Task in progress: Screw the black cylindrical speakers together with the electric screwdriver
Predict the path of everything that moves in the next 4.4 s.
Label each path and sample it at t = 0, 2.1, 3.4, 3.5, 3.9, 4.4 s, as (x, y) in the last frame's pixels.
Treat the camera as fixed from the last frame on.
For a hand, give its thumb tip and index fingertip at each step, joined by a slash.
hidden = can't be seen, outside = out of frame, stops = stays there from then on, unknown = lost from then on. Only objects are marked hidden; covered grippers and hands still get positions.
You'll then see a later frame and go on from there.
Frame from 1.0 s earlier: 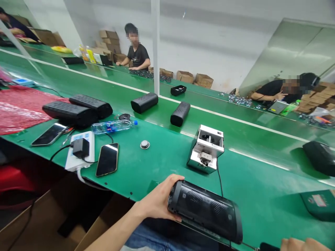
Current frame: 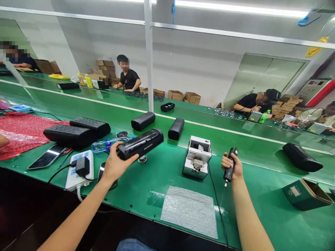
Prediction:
black cylindrical speaker: (140, 144) (168, 130) stops
black cylindrical speaker: (176, 128) (191, 195) (194, 204) stops
black electric screwdriver: (230, 165) (226, 167) (222, 135) (221, 137) (194, 148) hidden
left hand: (135, 154)/(121, 143) (168, 197)/(181, 180) (180, 221)/(181, 182) (180, 221)/(181, 182) (180, 222)/(181, 182) (179, 222)/(179, 178)
right hand: (230, 151)/(226, 153) (227, 154)/(221, 153) (210, 133)/(215, 133) (210, 134)/(215, 133) (189, 137)/(194, 138) unknown

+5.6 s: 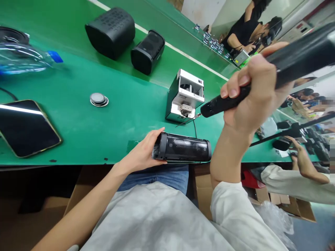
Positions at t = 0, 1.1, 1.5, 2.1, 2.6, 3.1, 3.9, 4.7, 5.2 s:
black cylindrical speaker: (182, 148) (166, 141) (181, 150) (183, 147) (182, 148) (181, 149) (172, 150) (181, 149) (182, 149)
black electric screwdriver: (267, 75) (223, 86) (207, 90) (277, 57) (270, 81) (269, 84) (223, 95) (268, 56) (280, 76)
left hand: (165, 160)/(165, 128) (169, 162)/(170, 132) (170, 170)/(168, 133) (165, 159)/(165, 128) (166, 159)/(165, 131) (165, 159)/(165, 132) (163, 151)/(161, 129) (165, 159)/(164, 130) (165, 159)/(165, 131)

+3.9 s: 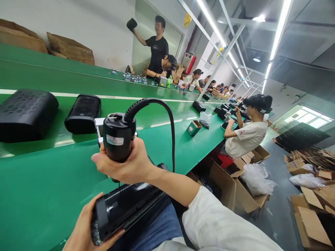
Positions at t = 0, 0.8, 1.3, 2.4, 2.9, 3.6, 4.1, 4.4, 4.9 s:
black cylindrical speaker: (128, 206) (137, 197) stops
black electric screwdriver: (118, 143) (132, 104) (147, 114) (166, 135) (168, 134) (132, 107) (164, 116) (181, 124) (179, 129)
left hand: (116, 219)/(101, 193) (121, 227)/(104, 194) stops
right hand: (59, 171)/(110, 160) (98, 104)/(123, 105) (123, 113)/(134, 111) (148, 141)/(156, 138) (148, 142)/(159, 139) (97, 106)/(124, 107) (144, 111)/(156, 110) (167, 118)/(175, 116) (168, 126)/(174, 123)

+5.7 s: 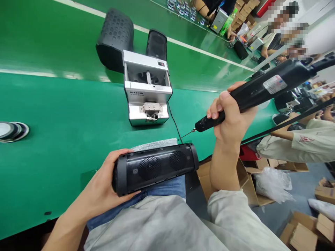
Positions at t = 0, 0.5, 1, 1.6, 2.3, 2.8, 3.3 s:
black electric screwdriver: (251, 95) (292, 94) hidden hidden hidden (276, 114) (270, 123)
left hand: (137, 183)/(130, 151) (138, 183)/(130, 152) (139, 183)/(129, 150) (139, 182)/(128, 147) (139, 179)/(128, 146) (134, 176)/(126, 148) unknown
right hand: (223, 89)/(231, 92) (315, 34)/(260, 57) unknown

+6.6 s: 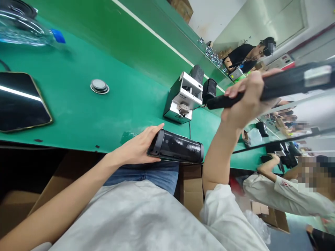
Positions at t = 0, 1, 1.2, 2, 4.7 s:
black electric screwdriver: (267, 88) hidden hidden hidden (248, 166)

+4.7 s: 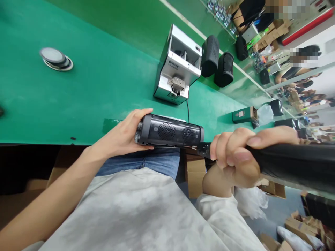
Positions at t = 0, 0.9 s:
black electric screwdriver: (267, 159) outside

